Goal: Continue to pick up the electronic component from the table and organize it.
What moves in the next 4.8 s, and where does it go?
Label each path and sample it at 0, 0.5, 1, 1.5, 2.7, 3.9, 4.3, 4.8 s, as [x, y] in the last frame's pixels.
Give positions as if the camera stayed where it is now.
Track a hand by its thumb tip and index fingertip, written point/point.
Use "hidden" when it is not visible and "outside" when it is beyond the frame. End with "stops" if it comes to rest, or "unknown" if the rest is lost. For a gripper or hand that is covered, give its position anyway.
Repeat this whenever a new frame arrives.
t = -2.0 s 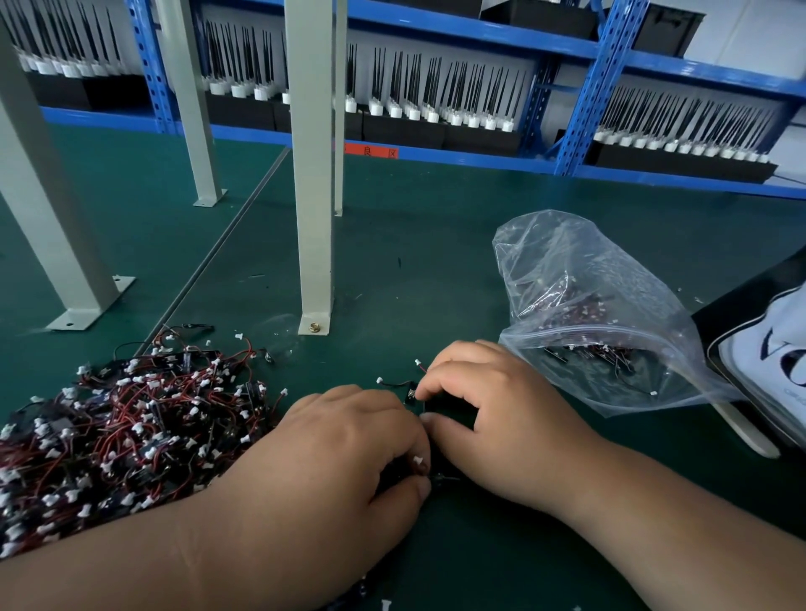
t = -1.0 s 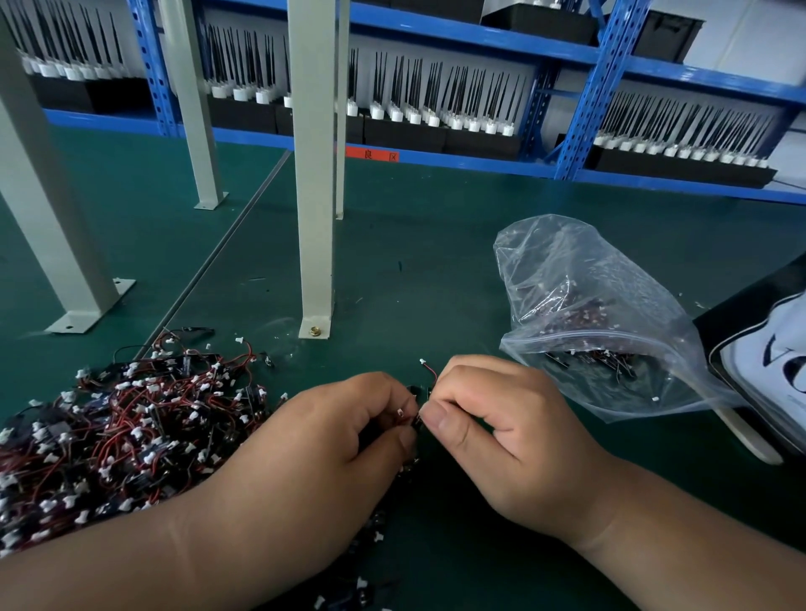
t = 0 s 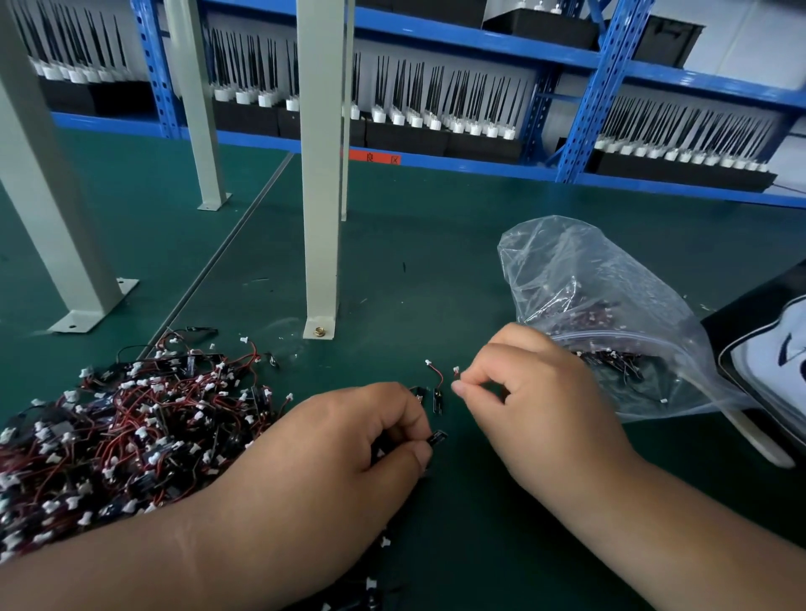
small black component with red and black wires: [457, 375] [454, 390] [459, 394] stops
small black component with red and black wires: [436, 438] [435, 436] [422, 424] [462, 371] [484, 396] [493, 391] stops
small black component with red and black wires: hidden hidden hidden hidden hidden hidden [429, 415] [470, 338]
bunch of wired components: [394, 445] [393, 442] [392, 434] [388, 453] [394, 475] [397, 428] [390, 435] [387, 447]
left hand: [434, 450]/[432, 440] [432, 445]/[429, 433] [433, 447]/[432, 426] [436, 462]/[444, 439] [424, 498]/[428, 437] [427, 457]/[436, 409] [427, 455]/[433, 398] [435, 464]/[435, 421]
right hand: [460, 386]/[479, 397] [448, 398]/[460, 415] [423, 408]/[432, 427] [489, 341]/[490, 375] [495, 397]/[488, 386] [412, 466]/[433, 439] [429, 426]/[433, 424] [489, 353]/[492, 361]

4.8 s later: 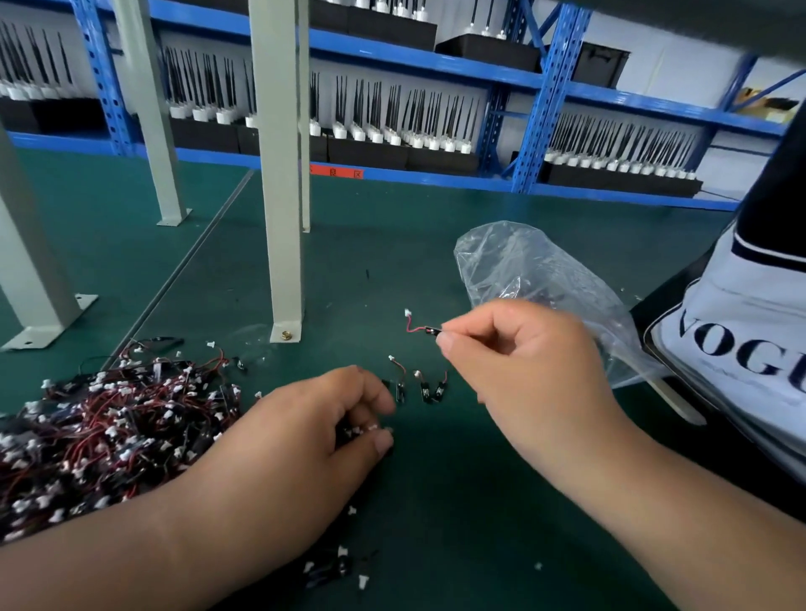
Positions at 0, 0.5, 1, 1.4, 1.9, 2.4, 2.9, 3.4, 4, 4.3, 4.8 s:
small black component with red and black wires: [441, 387] [441, 387] [441, 387] [433, 372] [429, 361] stops
small black component with red and black wires: [424, 328] [461, 370] [470, 384] [454, 359] [452, 368] [461, 367] [458, 356] stops
small black component with red and black wires: hidden hidden hidden hidden hidden hidden [408, 435] [418, 401] [425, 375] [404, 424] [383, 419]
small black component with red and black wires: hidden hidden hidden hidden hidden hidden hidden [398, 418] [361, 370] [370, 377] [378, 384]
bunch of wired components: [353, 431] [363, 445] [362, 438] [367, 448] [365, 451] [369, 440] [368, 436] [358, 431] [349, 459] [352, 465] [357, 463]
left hand: [397, 443]/[396, 404] [381, 468]/[406, 429] [385, 459]/[396, 427] [398, 459]/[391, 431] [391, 456]/[386, 447] [396, 444]/[391, 437] [391, 443]/[398, 441] [401, 425]/[387, 428] [363, 378]/[359, 403] [372, 385]/[357, 408] [379, 394]/[363, 408]
right hand: [442, 341]/[444, 346] [475, 387]/[477, 397] [494, 392]/[462, 380] [463, 388]/[434, 378] [468, 385]/[460, 384] [470, 389]/[463, 389] [413, 436]/[410, 442] [440, 382]/[439, 410] [456, 376]/[450, 390] [410, 421]/[426, 442] [392, 433]/[387, 443]

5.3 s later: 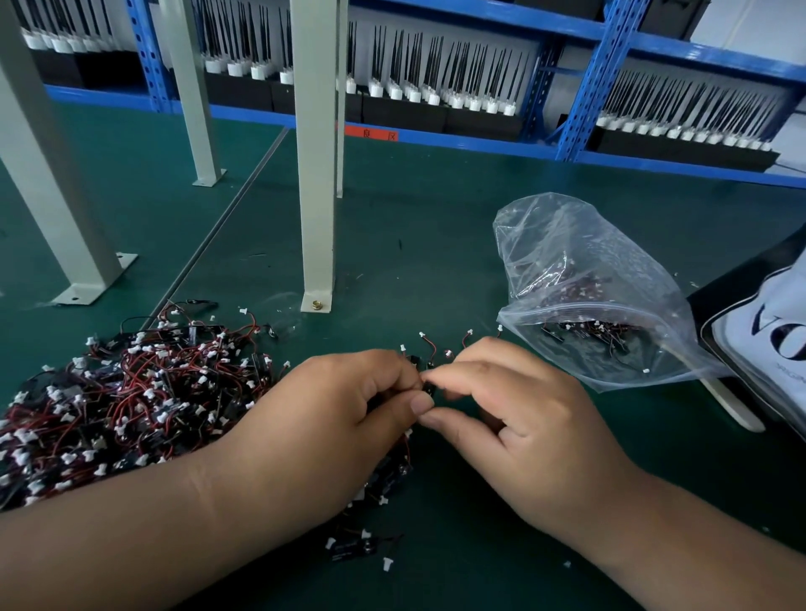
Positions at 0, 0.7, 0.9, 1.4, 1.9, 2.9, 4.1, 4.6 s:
small black component with red and black wires: [427, 387] [465, 371] [478, 362] [466, 369] [527, 314] [452, 377] [459, 406] [457, 426]
small black component with red and black wires: hidden [436, 386] [443, 383] [424, 392] [429, 385] [424, 374] [439, 407] [439, 407]
bunch of wired components: [393, 447] [384, 424] [382, 424] [385, 417] [384, 420] [382, 406] [392, 448] [390, 413]
left hand: [432, 396]/[411, 410] [438, 448]/[420, 428] [434, 443]/[421, 424] [446, 432]/[435, 412] [430, 425]/[415, 431] [423, 406]/[415, 406] [395, 469]/[405, 448] [432, 420]/[423, 407]
right hand: [427, 402]/[425, 377] [464, 364]/[464, 366] [468, 364]/[468, 366] [458, 377]/[455, 371] [515, 316]/[515, 309] [440, 383]/[431, 369] [460, 423]/[470, 424] [476, 375]/[464, 372]

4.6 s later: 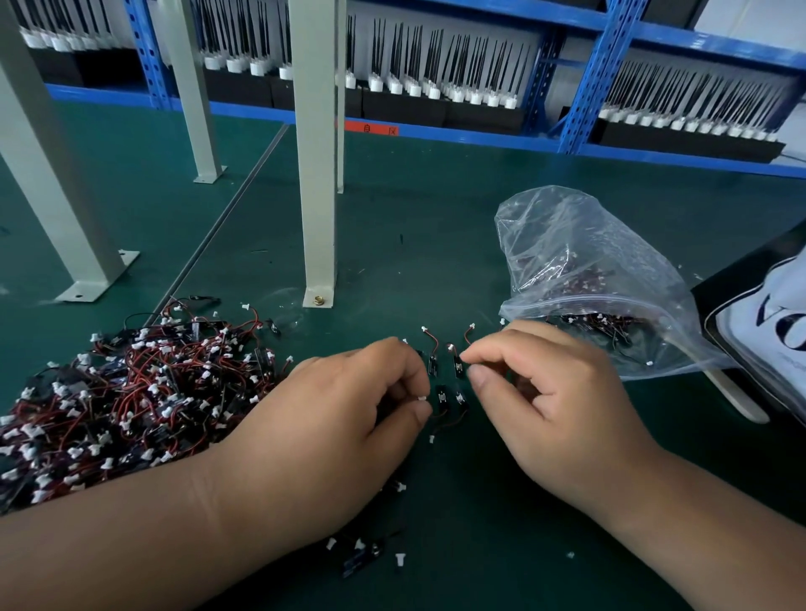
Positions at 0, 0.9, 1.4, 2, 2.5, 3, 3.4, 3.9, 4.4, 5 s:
small black component with red and black wires: hidden [435, 400] [448, 393] [472, 378] [458, 378] [525, 332] [467, 382] [481, 368] [479, 375] [476, 383]
small black component with red and black wires: hidden hidden hidden hidden hidden [464, 399] [463, 406] [466, 400] [457, 390] [512, 381]
bunch of wired components: [393, 406] [401, 422] [399, 417] [405, 421] [407, 418] [398, 421] [398, 429] [399, 429] [397, 416] [394, 409]
left hand: [434, 412]/[426, 399] [436, 397]/[430, 381] [448, 428]/[458, 387] [445, 438]/[438, 433] [447, 403]/[419, 427] [442, 411]/[414, 441] [449, 424]/[406, 446] [452, 421]/[400, 445] [444, 406]/[409, 433] [428, 416]/[417, 394]
right hand: [479, 367]/[467, 365] [426, 410]/[420, 397] [457, 383]/[459, 392] [493, 349]/[492, 367] [474, 359]/[473, 369] [534, 324]/[517, 342] [483, 357]/[492, 373] [503, 345]/[503, 363] [465, 374]/[440, 378] [518, 360]/[532, 377]

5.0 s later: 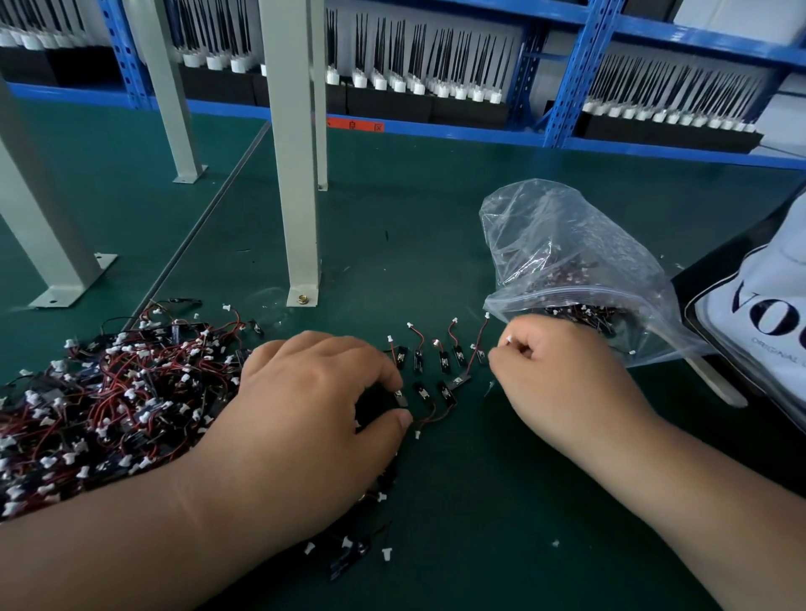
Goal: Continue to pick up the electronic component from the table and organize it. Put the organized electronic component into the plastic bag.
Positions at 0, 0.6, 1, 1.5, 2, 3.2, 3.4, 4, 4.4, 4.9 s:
small black component with red and black wires: [495, 374] [471, 399] [471, 399] hidden hidden hidden hidden hidden hidden hidden
small cluster of wired components: hidden hidden hidden [430, 377] [443, 367] [414, 342] [413, 335] [459, 361] [533, 323] [532, 283]
clear plastic zip bag: [573, 276] [573, 276] [573, 276] [573, 276] [573, 276] [573, 276] [573, 276] [573, 276] [573, 276] [570, 258]
left hand: [411, 412]/[401, 391] [411, 411]/[402, 380] [413, 409]/[410, 391] [417, 410]/[395, 290] [423, 424]/[405, 357] [388, 426]/[398, 299] [394, 420]/[399, 301] [403, 412]/[418, 325] [406, 417]/[419, 334] [401, 426]/[413, 325]
right hand: [503, 353]/[517, 370] [473, 361]/[457, 322] [482, 377]/[451, 322] [423, 411]/[423, 313] [436, 390]/[429, 303] [397, 341]/[430, 344] [415, 330]/[435, 331] [480, 368]/[490, 361] [538, 330]/[543, 347] [545, 290]/[554, 292]

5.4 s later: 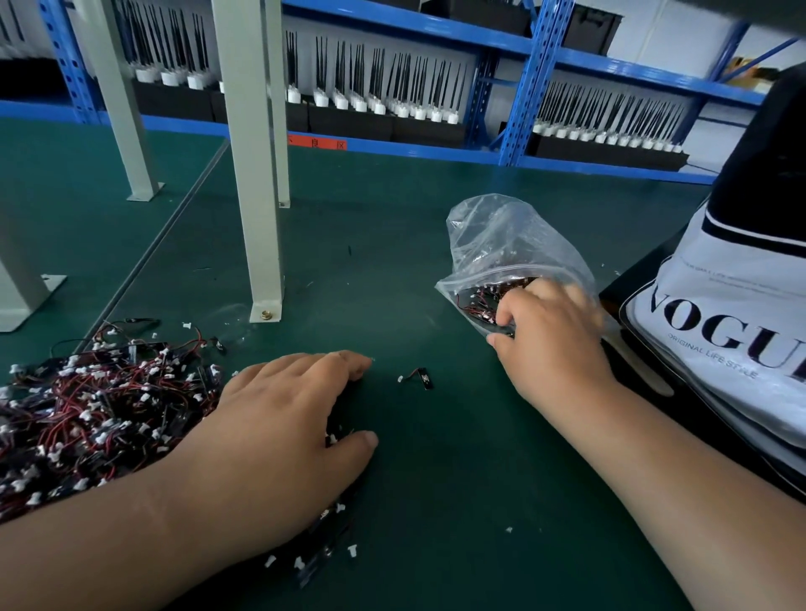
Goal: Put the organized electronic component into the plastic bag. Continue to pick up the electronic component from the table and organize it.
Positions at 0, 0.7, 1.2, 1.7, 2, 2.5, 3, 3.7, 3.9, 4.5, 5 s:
small black component with curved wires: [419, 377] [419, 377] [419, 377] [419, 377] [418, 383] [439, 400] [505, 313] hidden hidden hidden hidden
clear plastic zip bag: [516, 265] [523, 273] [523, 283] [524, 287] [524, 287] [524, 287] [526, 273] stops
left hand: [378, 432]/[375, 341] [379, 430]/[375, 338] [379, 431]/[377, 341] [366, 432]/[358, 397] [350, 466]/[358, 431] [384, 456]/[365, 425] [384, 447]/[366, 418] [381, 441]/[345, 434] [380, 437]/[352, 432] [364, 428]/[373, 409] [351, 430]/[375, 414]
right hand: [493, 338]/[503, 326] [504, 331]/[489, 347] [482, 340]/[481, 302] [416, 369]/[426, 361] [418, 382]/[430, 395] [435, 389]/[467, 398] [506, 323]/[504, 312] [465, 346]/[476, 337] [464, 341]/[479, 341] [464, 338]/[477, 345] [413, 375]/[436, 388]

